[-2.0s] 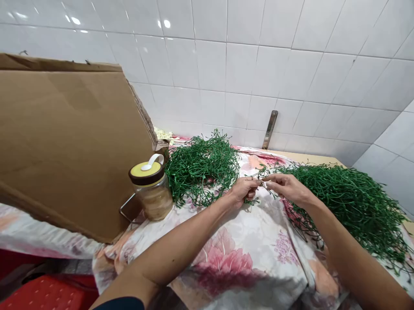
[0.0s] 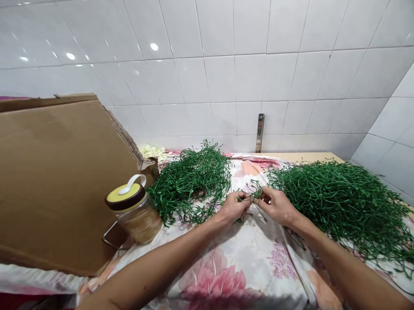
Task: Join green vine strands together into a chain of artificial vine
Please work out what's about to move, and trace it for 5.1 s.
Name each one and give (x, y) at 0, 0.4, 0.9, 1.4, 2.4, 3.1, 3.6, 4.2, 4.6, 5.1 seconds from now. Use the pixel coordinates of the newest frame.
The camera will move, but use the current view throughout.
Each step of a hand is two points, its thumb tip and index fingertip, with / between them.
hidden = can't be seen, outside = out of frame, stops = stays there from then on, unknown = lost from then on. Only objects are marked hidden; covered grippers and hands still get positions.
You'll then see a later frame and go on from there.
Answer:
small bunch of green vine sprigs: (243, 214) (243, 208) (243, 211) (243, 210) (245, 210) (240, 218) (239, 219) (241, 217) (242, 211) (243, 203)
green plastic vine strand: (256, 195) (259, 202) (259, 202) (258, 201) (259, 203) (251, 197) (252, 197) (255, 199) (257, 201) (252, 193)
left hand: (257, 198)/(250, 205) (248, 206)/(250, 208) (249, 207)/(251, 209) (248, 207)/(250, 208) (248, 210)/(253, 208) (253, 199)/(250, 210) (254, 199)/(247, 207) (254, 203)/(248, 207) (249, 204)/(249, 206) (244, 200)/(246, 202)
right hand: (255, 200)/(260, 203) (255, 208)/(257, 210) (252, 208)/(257, 211) (252, 208)/(255, 210) (254, 212)/(256, 208) (253, 206)/(257, 209) (254, 205)/(257, 211) (253, 205)/(258, 210) (255, 206)/(258, 209) (255, 200)/(255, 197)

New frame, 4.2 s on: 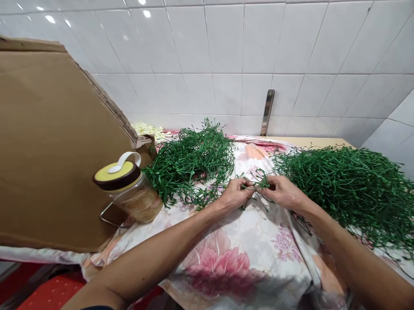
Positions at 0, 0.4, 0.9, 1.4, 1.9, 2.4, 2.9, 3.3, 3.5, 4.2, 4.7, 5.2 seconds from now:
small bunch of green vine sprigs: (245, 201) (246, 194) (247, 186) (244, 202) (242, 200) (242, 204) (242, 205) (245, 208) (246, 207) (244, 207) (247, 210) (247, 213)
green plastic vine strand: (261, 183) (263, 186) (257, 177) (279, 169) hidden hidden hidden hidden hidden hidden hidden hidden
green plastic vine strand: hidden hidden hidden hidden (241, 174) (241, 174) (241, 174) (241, 174) (241, 174) (241, 174) (253, 180) (258, 188)
left hand: (260, 187)/(253, 191) (253, 188)/(253, 190) (248, 184)/(250, 186) (255, 180)/(250, 187) (252, 178)/(248, 183) (257, 180)/(254, 186) (259, 182)/(253, 190) (261, 185)/(254, 191) (260, 182)/(253, 188) (258, 179)/(249, 184) (261, 188)/(256, 194) (263, 194)/(251, 197)
right hand: (258, 190)/(263, 194) (260, 191)/(263, 193) (260, 184)/(259, 181) (286, 164)/(285, 166) (301, 161)/(297, 155) (261, 183)/(259, 185) (261, 184)/(259, 186) (260, 185)/(259, 186) (259, 183)/(258, 184) (273, 179)/(275, 183) (261, 176)/(260, 173) (262, 179)/(265, 182)

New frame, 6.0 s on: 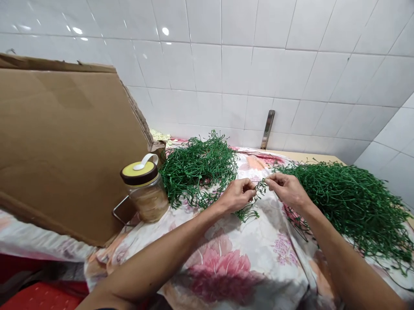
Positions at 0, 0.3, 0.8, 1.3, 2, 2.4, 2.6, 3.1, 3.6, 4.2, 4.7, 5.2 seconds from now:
green plastic vine strand: (261, 187) (262, 187) (262, 192) (259, 186) (260, 196) (259, 195) (257, 190) (258, 191) (260, 196) stops
left hand: (256, 193)/(254, 194) (261, 188)/(257, 189) (260, 192)/(254, 198) (257, 183)/(254, 191) (258, 186)/(255, 188) (255, 186)/(260, 185) (255, 186)/(256, 183) (260, 187)/(256, 184) (257, 190)/(259, 188) (257, 187)/(256, 188) (256, 190)/(256, 189) (258, 191)/(257, 185)
right hand: (266, 180)/(267, 185) (264, 183)/(266, 190) (264, 182)/(263, 185) (266, 183)/(266, 186) (262, 188)/(265, 193) (264, 192)/(266, 195) (262, 190)/(265, 194) (262, 189)/(264, 194) (261, 189)/(264, 193) (261, 186)/(260, 190) (262, 186)/(260, 189) (262, 188)/(261, 192)

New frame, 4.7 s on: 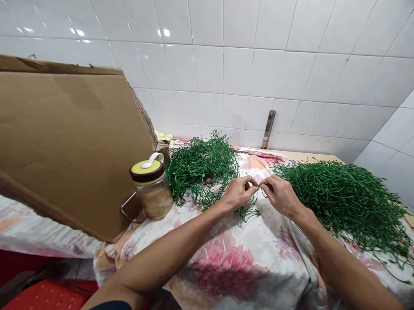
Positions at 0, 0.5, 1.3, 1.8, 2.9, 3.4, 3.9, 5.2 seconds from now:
green plastic vine strand: (261, 189) (262, 191) (259, 188) (263, 195) (262, 192) (262, 194) (262, 194) (267, 200)
left hand: (258, 189)/(258, 188) (260, 189)/(259, 183) (259, 187)/(258, 190) (259, 188)/(257, 193) (259, 192)/(260, 196) (263, 193)/(261, 197) stops
right hand: (263, 185)/(261, 187) (263, 187)/(263, 190) (261, 187)/(260, 189) (262, 190)/(265, 196) (267, 190)/(267, 196) (268, 188)/(266, 185) (263, 192)/(263, 193) (267, 192)/(263, 194)

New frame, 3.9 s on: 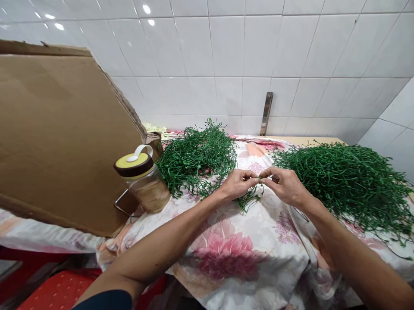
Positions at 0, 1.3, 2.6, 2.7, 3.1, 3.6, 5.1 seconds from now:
green plastic vine strand: (260, 182) (264, 187) (324, 136) (328, 138) hidden hidden hidden
left hand: (261, 181)/(259, 186) (262, 181)/(259, 188) (258, 175)/(256, 176) (259, 176)/(257, 174) (260, 176)/(261, 171) (257, 170)/(252, 169) (258, 168)/(254, 175)
right hand: (261, 180)/(261, 180) (265, 179)/(261, 181) (326, 131)/(321, 130) (332, 135)/(327, 133) (333, 127)/(328, 124) (257, 169)/(257, 171) (260, 174)/(260, 171)

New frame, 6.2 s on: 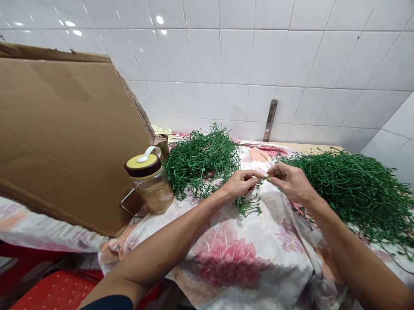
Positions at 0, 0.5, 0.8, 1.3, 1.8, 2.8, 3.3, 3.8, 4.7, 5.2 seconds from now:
green plastic vine strand: (265, 180) (261, 178) (260, 179) (261, 178) (263, 177) (264, 177) (262, 179) (264, 178) (274, 185) (305, 155)
left hand: (261, 182)/(265, 180) (260, 179)/(261, 179) (259, 179)/(260, 180) (261, 178)/(262, 180) (261, 180)/(263, 182) (261, 180)/(264, 181) (263, 180)/(262, 182) (262, 181)/(263, 181) (253, 185)/(255, 185) (259, 176)/(261, 171)
right hand: (269, 178)/(269, 177) (264, 179)/(263, 179) (262, 182)/(261, 179) (262, 177)/(263, 183) (262, 178)/(264, 185) (265, 178)/(265, 184) (264, 181)/(264, 183) (266, 177)/(265, 182) (276, 179)/(275, 182) (306, 151)/(303, 148)

